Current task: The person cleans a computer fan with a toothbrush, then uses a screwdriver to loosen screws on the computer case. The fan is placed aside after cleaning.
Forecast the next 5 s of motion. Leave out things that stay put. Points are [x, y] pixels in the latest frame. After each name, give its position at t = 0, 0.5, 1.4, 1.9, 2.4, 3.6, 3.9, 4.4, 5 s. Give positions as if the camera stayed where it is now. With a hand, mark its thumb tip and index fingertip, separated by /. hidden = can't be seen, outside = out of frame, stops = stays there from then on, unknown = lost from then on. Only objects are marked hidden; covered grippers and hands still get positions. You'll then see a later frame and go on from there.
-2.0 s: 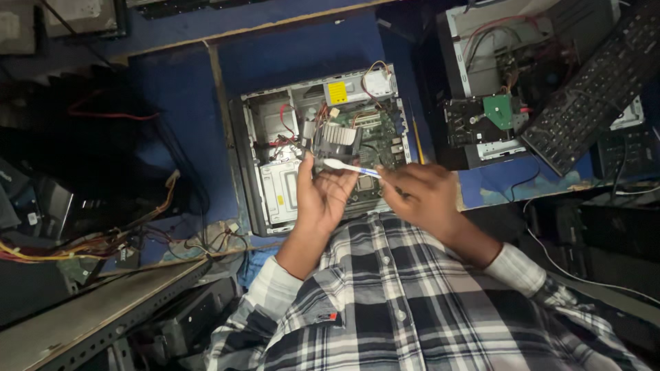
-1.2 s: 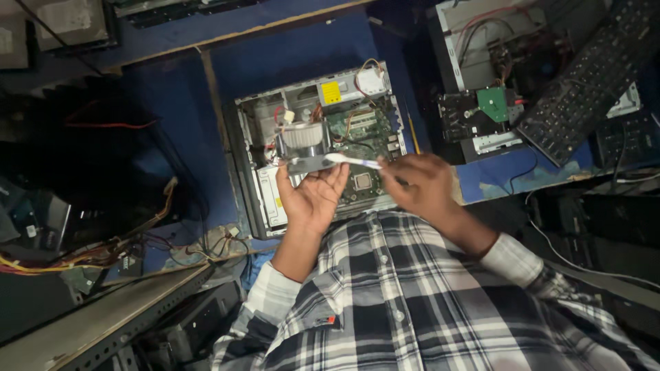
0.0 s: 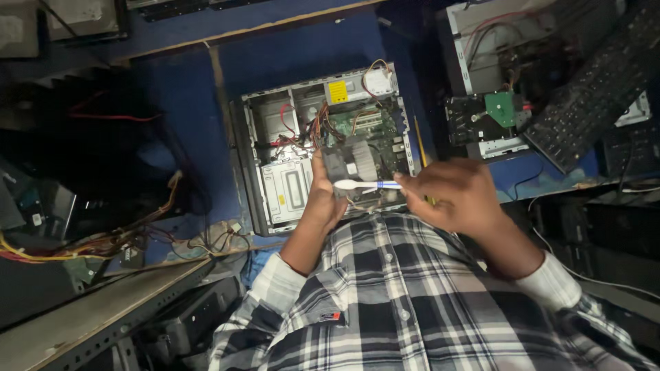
black CPU fan with silver heatsink: [350, 169] [337, 161] [325, 161] [329, 157] [324, 153] [305, 181] [307, 201] [340, 207] [317, 199]
white and blue toothbrush: [381, 184] [367, 170] [391, 163] [368, 171] [354, 185] [437, 136] [435, 168] [403, 193] [378, 193]
left hand: [325, 185]/[334, 144] [349, 181]/[317, 144] [341, 177]/[305, 150] [339, 175]/[314, 146] [298, 152]/[302, 151] [270, 184]/[299, 162] [269, 210]/[302, 181] [304, 204]/[334, 188] [300, 201]/[296, 175]
right hand: [407, 192]/[400, 184] [392, 186]/[387, 172] [410, 176]/[404, 163] [387, 185]/[380, 169] [375, 205]/[367, 191] [449, 160]/[443, 150] [443, 183]/[436, 171] [414, 200]/[410, 191] [386, 197]/[388, 190]

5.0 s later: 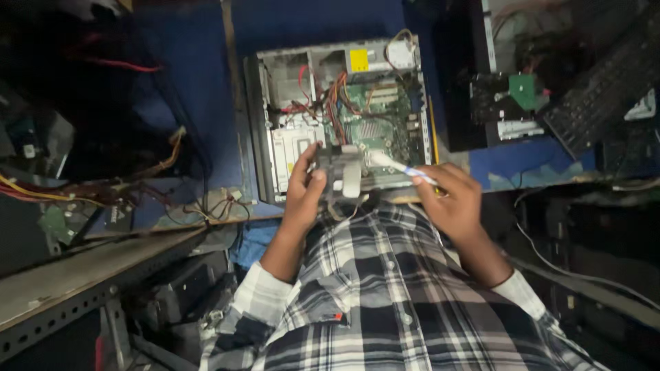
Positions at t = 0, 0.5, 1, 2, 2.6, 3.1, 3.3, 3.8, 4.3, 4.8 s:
black CPU fan with silver heatsink: [338, 172] [332, 164] [337, 155] [335, 157] [331, 152] [341, 161] stops
white and blue toothbrush: [408, 171] [411, 157] [381, 173] [382, 176] [384, 168] [423, 144] [421, 153] [401, 167] [409, 157] [419, 156]
left hand: [323, 172]/[317, 146] [323, 162]/[308, 134] [329, 152]/[317, 127] [326, 148]/[318, 128] [323, 145]/[313, 129] [335, 156]/[323, 130] [344, 170]/[318, 127] [344, 170]/[319, 127] [347, 172]/[320, 127] [347, 183]/[321, 133]
right hand: [416, 176]/[419, 169] [417, 166]/[424, 159] [390, 176]/[397, 168] [387, 180]/[396, 169] [398, 173]/[404, 164] [428, 148]/[432, 142] [426, 160]/[431, 152] [408, 170]/[413, 162] [413, 164]/[418, 155] [422, 162]/[426, 156]

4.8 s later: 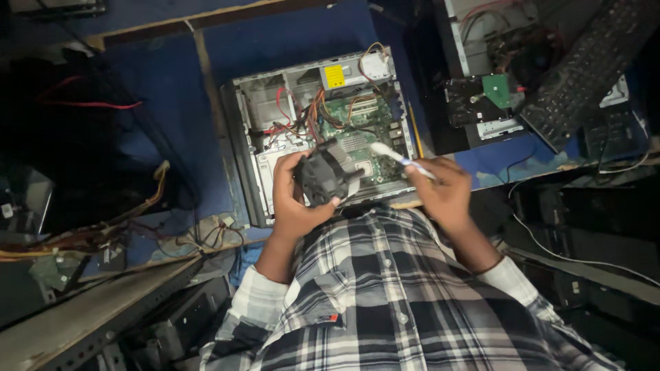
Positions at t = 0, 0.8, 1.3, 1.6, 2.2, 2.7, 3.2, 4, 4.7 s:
black CPU fan with silver heatsink: [327, 174] [336, 191] [306, 188] [307, 185] [306, 170] [315, 173] [314, 164] [317, 163] [323, 171]
white and blue toothbrush: [405, 162] [403, 165] [404, 165] [399, 160] [373, 178] [371, 173] [377, 174] [362, 175] [374, 177]
left hand: [337, 198]/[304, 153] [341, 225]/[318, 166] [304, 209]/[285, 153] [257, 172]/[302, 151] [271, 169]/[312, 155] [279, 169]/[327, 159] [274, 168]/[316, 151] [302, 168]/[319, 169] [308, 176]/[325, 170]
right hand: [408, 168]/[412, 161] [405, 172]/[414, 166] [409, 167]/[411, 164] [405, 167]/[406, 164] [387, 183]/[382, 173] [383, 177]/[380, 173] [384, 177]/[387, 171] [371, 180]/[376, 174] [384, 180]/[391, 172]

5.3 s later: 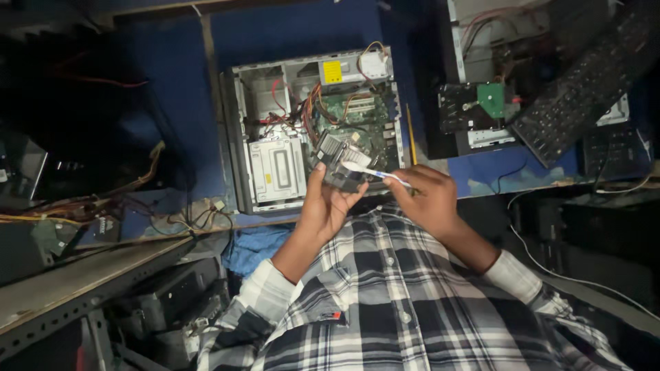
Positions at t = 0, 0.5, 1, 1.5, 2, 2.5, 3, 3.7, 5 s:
black CPU fan with silver heatsink: [340, 163] [352, 162] [363, 162] [358, 159] [361, 161] [365, 164] [362, 164] [364, 175] [376, 196]
white and blue toothbrush: [378, 174] [397, 168] [420, 146] [404, 161] [403, 156] [419, 134] [432, 144] [443, 135] [423, 161]
left hand: [321, 163]/[345, 159] [335, 166]/[349, 159] [348, 167]/[360, 159] [337, 159]/[363, 157] [338, 160]/[365, 159] [341, 163]/[369, 159] [333, 162]/[364, 159] [331, 175]/[368, 162] [349, 191]/[376, 142]
right hand: [389, 180]/[394, 173] [407, 172]/[411, 164] [427, 149]/[432, 145] [413, 166]/[413, 158] [414, 163]/[416, 160] [429, 143]/[433, 136] [439, 148]/[444, 142] [454, 141]/[454, 139] [435, 166]/[435, 164]

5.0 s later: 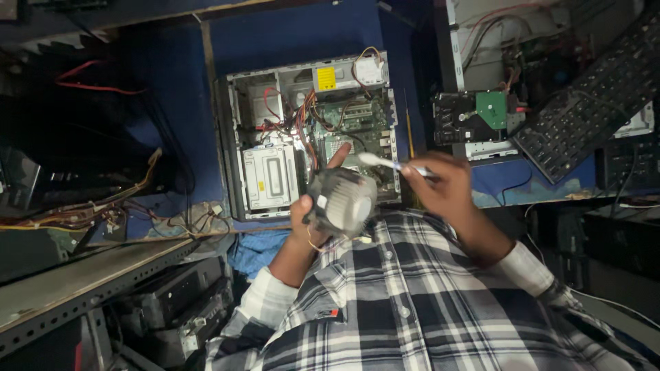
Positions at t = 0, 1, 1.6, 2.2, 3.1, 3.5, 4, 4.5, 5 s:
black CPU fan with silver heatsink: [342, 202] [338, 179] [330, 175] [326, 164] [332, 168] [326, 170] [310, 176] [276, 177] [247, 168]
white and blue toothbrush: [397, 166] [396, 176] [421, 147] [390, 170] [387, 159] [378, 169] [362, 172] [340, 172] [276, 185]
left hand: [309, 197]/[348, 148] [339, 195]/[312, 156] [334, 192]/[303, 160] [328, 184]/[295, 157] [334, 186]/[303, 156] [335, 186]/[299, 158] [323, 193]/[282, 166] [280, 194]/[253, 160] [259, 178]/[232, 152]
right hand: [409, 171]/[410, 168] [402, 183]/[405, 174] [429, 152]/[430, 151] [398, 173]/[401, 169] [396, 166]/[401, 161] [387, 175]/[391, 170] [370, 176]/[369, 172] [347, 176]/[346, 173] [285, 193]/[288, 186]

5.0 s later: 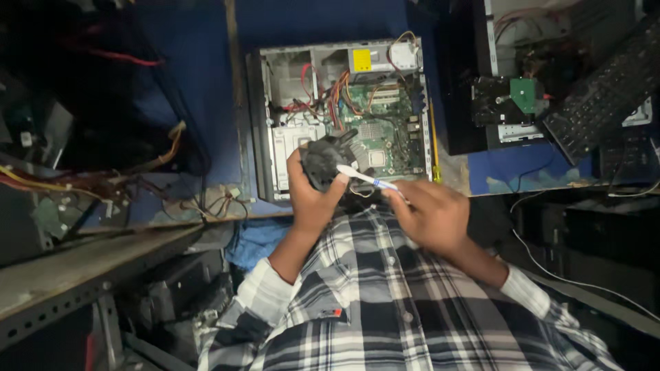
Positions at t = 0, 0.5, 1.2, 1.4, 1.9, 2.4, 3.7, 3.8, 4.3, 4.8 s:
black CPU fan with silver heatsink: [330, 162] [312, 144] [326, 132] [345, 138] [344, 138] [370, 162] [352, 154] [353, 154] [353, 154] [342, 149]
white and blue toothbrush: [376, 182] [366, 189] [407, 160] [387, 161] [373, 176] [412, 139] [395, 161] [379, 175] [397, 152] [383, 176]
left hand: [345, 173]/[311, 143] [319, 151]/[290, 129] [339, 161]/[296, 119] [350, 172]/[319, 121] [347, 173]/[320, 121] [364, 188]/[356, 142] [365, 179]/[342, 130] [366, 179]/[343, 130] [368, 178]/[346, 131] [358, 171]/[333, 126]
right hand: [387, 192]/[392, 185] [372, 202]/[372, 195] [416, 167]/[414, 166] [401, 169]/[400, 163] [383, 183]/[390, 178] [372, 174]/[390, 140] [394, 165]/[412, 175] [385, 178]/[397, 177] [396, 162]/[415, 175] [386, 182]/[396, 179]

